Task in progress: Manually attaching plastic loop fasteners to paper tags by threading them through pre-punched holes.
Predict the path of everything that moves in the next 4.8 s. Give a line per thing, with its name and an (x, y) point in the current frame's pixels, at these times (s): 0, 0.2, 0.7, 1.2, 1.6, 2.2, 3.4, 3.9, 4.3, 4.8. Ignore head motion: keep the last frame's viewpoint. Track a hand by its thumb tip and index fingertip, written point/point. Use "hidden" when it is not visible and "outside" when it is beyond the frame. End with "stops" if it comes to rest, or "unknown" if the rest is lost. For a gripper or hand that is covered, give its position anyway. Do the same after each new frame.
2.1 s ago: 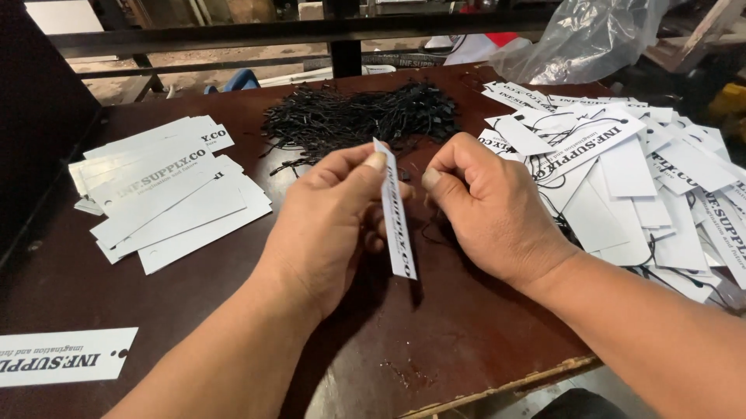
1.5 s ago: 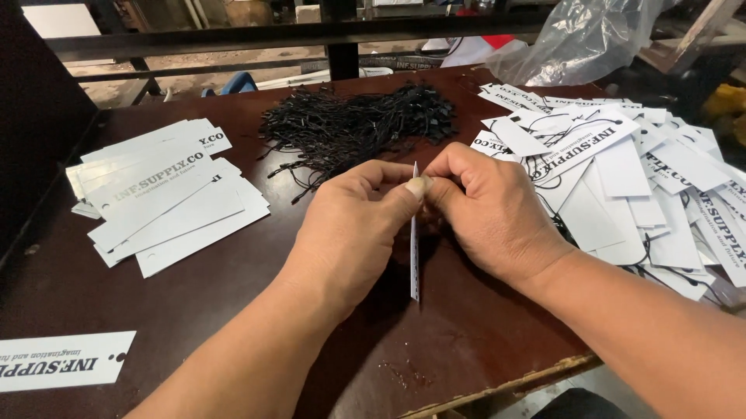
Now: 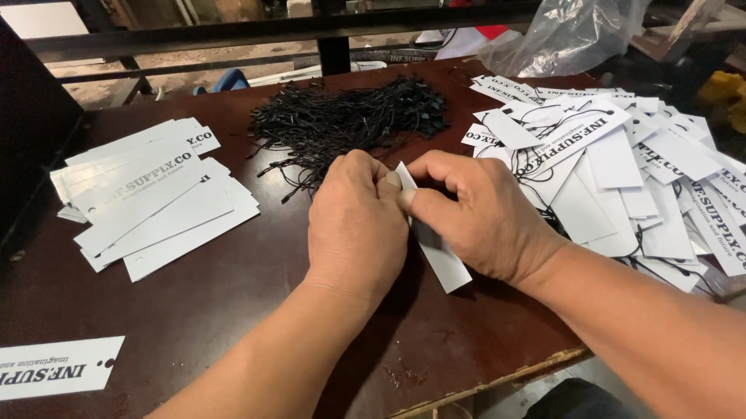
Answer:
white paper hang tag: (434, 230) (422, 218) (427, 200) (445, 174) (457, 171) (478, 147) (600, 62) (565, 107) (542, 137) (542, 137)
black string loop fastener: hidden (383, 170) (354, 165) (392, 154) (380, 136) (448, 187) (579, 53) (543, 98) (519, 127) (519, 127)
left hand: (384, 177)/(386, 193) (362, 169)/(368, 183) (297, 155)/(286, 166) (353, 183)/(351, 198) (311, 156)/(311, 184) (371, 176)/(371, 182) (345, 183)/(356, 200) (334, 183)/(351, 186) (299, 180)/(299, 150) (331, 185)/(343, 171)
right hand: (410, 192)/(408, 206) (423, 187)/(412, 188) (436, 169)/(433, 174) (458, 148)/(461, 147) (471, 141)/(475, 141) (485, 139)/(504, 139) (584, 74)/(604, 32) (514, 134)/(499, 108) (399, 192)/(391, 166) (402, 192)/(391, 165)

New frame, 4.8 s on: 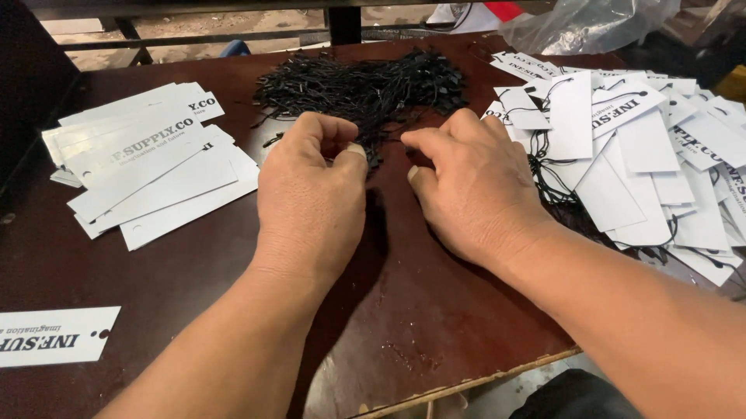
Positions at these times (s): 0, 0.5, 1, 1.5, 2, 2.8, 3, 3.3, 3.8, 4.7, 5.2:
black string loop fastener: (390, 140) (402, 154) hidden hidden hidden (409, 163) (410, 166) (407, 165) (410, 164) (415, 164) (419, 161)
left hand: (347, 154)/(359, 140) (372, 156)/(382, 154) (405, 189)/(387, 190) (410, 188)/(390, 180) (411, 187)/(392, 179) (403, 188)/(387, 187) (399, 189)/(385, 189) (403, 188)/(385, 186) (402, 190)/(387, 184) (378, 160)/(381, 170) (358, 188)/(367, 191)
right hand: (420, 167)/(408, 138) (428, 167)/(433, 162) (431, 158)/(442, 169) (424, 168)/(450, 174) (431, 171)/(435, 169) (428, 170)/(453, 184) (432, 164)/(456, 179) (430, 166)/(454, 174) (437, 170)/(445, 176) (438, 169)/(421, 160) (466, 157)/(439, 149)

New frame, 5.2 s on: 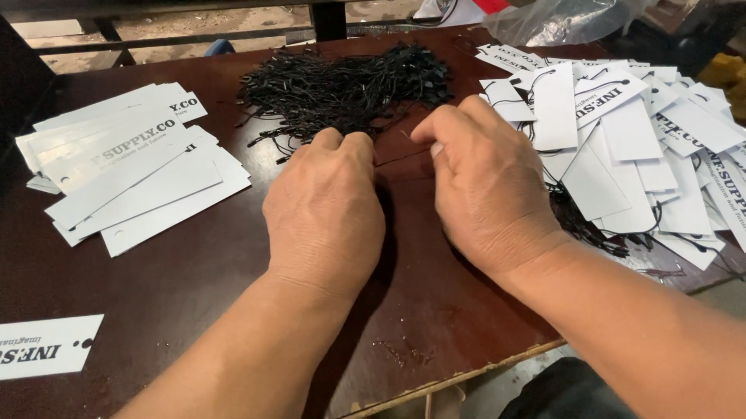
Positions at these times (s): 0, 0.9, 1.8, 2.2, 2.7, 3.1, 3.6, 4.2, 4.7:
white paper hang tag: (124, 178) (124, 178) (124, 178) (124, 178) (124, 178) (124, 178) (124, 178) (124, 178) (147, 144)
black string loop fastener: (402, 157) (395, 153) (389, 160) (391, 159) (386, 170) (388, 171) (389, 173) (407, 134) (405, 134)
left hand: (342, 186)/(351, 189) (362, 161)/(366, 165) (371, 159)/(375, 167) (367, 161)/(378, 166) (369, 173)/(368, 146) (375, 165)/(374, 147) (381, 163)/(380, 146) (248, 126)/(232, 119) (126, 147)/(111, 154)
right hand: (448, 151)/(421, 144) (419, 158)/(410, 134) (405, 167)/(394, 137) (407, 162)/(410, 162) (399, 177)/(397, 176) (394, 175)/(402, 173) (393, 181)/(397, 181) (410, 155)/(415, 174) (408, 159)/(415, 179)

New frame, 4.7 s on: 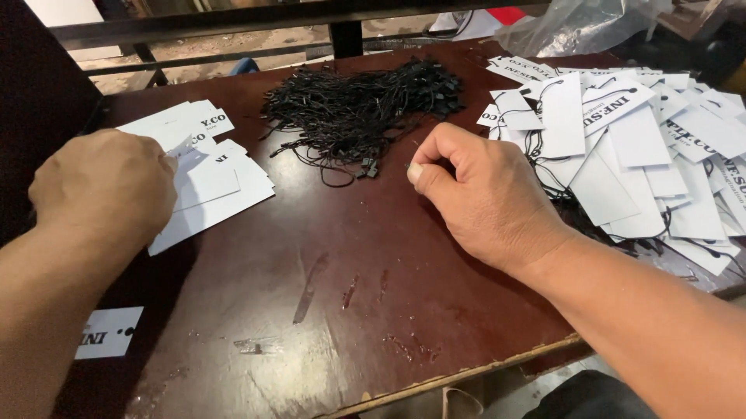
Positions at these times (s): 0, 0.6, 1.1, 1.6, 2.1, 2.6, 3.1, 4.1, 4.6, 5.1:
white paper hang tag: (182, 157) (293, 132) (387, 215) (391, 220) (424, 225) (436, 233) (416, 227) (430, 199) (438, 190) (446, 182)
black string loop fastener: (415, 145) (418, 146) (416, 160) (410, 160) hidden hidden hidden (361, 147) (408, 161) (386, 145)
left hand: (164, 160)/(151, 167) (248, 168)/(269, 166) (385, 195)/(411, 167) (396, 194)/(418, 170) (394, 181)/(404, 176) (386, 170)/(383, 192) (377, 164)/(376, 188) (324, 158)/(314, 154) (399, 182)/(399, 179) (346, 160)/(344, 181)
right hand: (418, 169)/(424, 187) (420, 168)/(425, 182) (424, 160)/(428, 171) (412, 168)/(421, 180) (413, 171)/(415, 180) (415, 173)/(409, 187) (411, 180)/(403, 185) (426, 164)/(430, 168) (437, 152)/(441, 152) (453, 148)/(460, 151)

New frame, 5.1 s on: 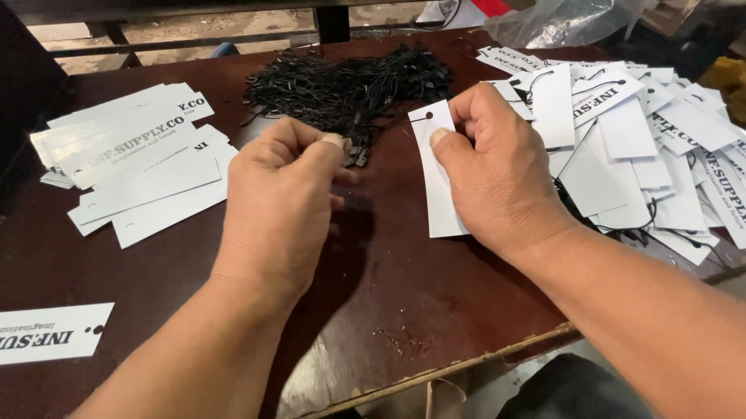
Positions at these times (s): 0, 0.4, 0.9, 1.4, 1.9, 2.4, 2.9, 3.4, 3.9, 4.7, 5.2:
white paper hang tag: (439, 170) (452, 157) (461, 149) (482, 130) (561, 109) (634, 90) stops
black string loop fastener: (379, 130) (381, 120) (385, 112) (463, 97) (527, 89) (583, 82) stops
black string loop fastener: hidden hidden hidden hidden hidden hidden hidden (377, 131) (419, 112) (411, 140) (395, 133)
left hand: (337, 145)/(334, 167) (306, 156)/(303, 151) (316, 137)/(317, 156) (353, 166)/(357, 188) (336, 161)/(348, 173) (303, 141)/(306, 130) (310, 148)/(317, 133) (355, 161)/(363, 131) (374, 139)/(376, 151) (374, 140)/(377, 153) (377, 143)/(384, 151)
right hand: (447, 136)/(454, 139) (464, 124)/(463, 122) (472, 114)/(486, 122) (503, 106)/(512, 81) (661, 54)/(665, 25) (373, 156)/(377, 164) (371, 148)/(379, 163) (397, 144)/(390, 140) (471, 113)/(456, 105) (458, 86)/(452, 93) (416, 138)/(412, 145)

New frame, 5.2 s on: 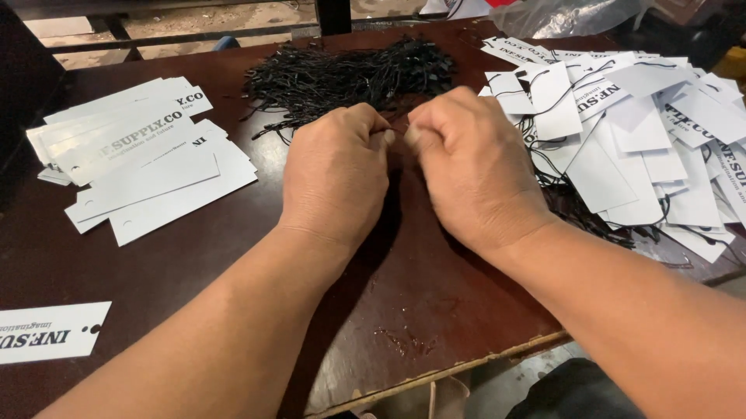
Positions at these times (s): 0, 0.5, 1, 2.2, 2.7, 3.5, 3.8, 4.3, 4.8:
white paper hang tag: (148, 183) (148, 183) (148, 183) (148, 183) (148, 183) (165, 166) (170, 129) (63, 79) (319, 129)
black string loop fastener: (399, 126) (396, 130) (415, 110) (394, 139) (401, 134) (391, 145) (391, 143) (392, 141) (404, 119)
left hand: (380, 136)/(387, 144) (384, 131)/(391, 141) (368, 123)/(382, 121) (377, 133)/(390, 107) (380, 131)/(394, 104) (196, 167)/(168, 162) (172, 115)/(143, 131) (35, 5)/outside (271, 124)/(247, 109)
right hand: (420, 131)/(416, 138) (405, 139)/(402, 130) (466, 105)/(456, 126) (401, 146)/(395, 147) (415, 154)/(415, 158) (400, 144)/(406, 162) (402, 145)/(407, 163) (401, 145)/(406, 162) (412, 121)/(417, 139)

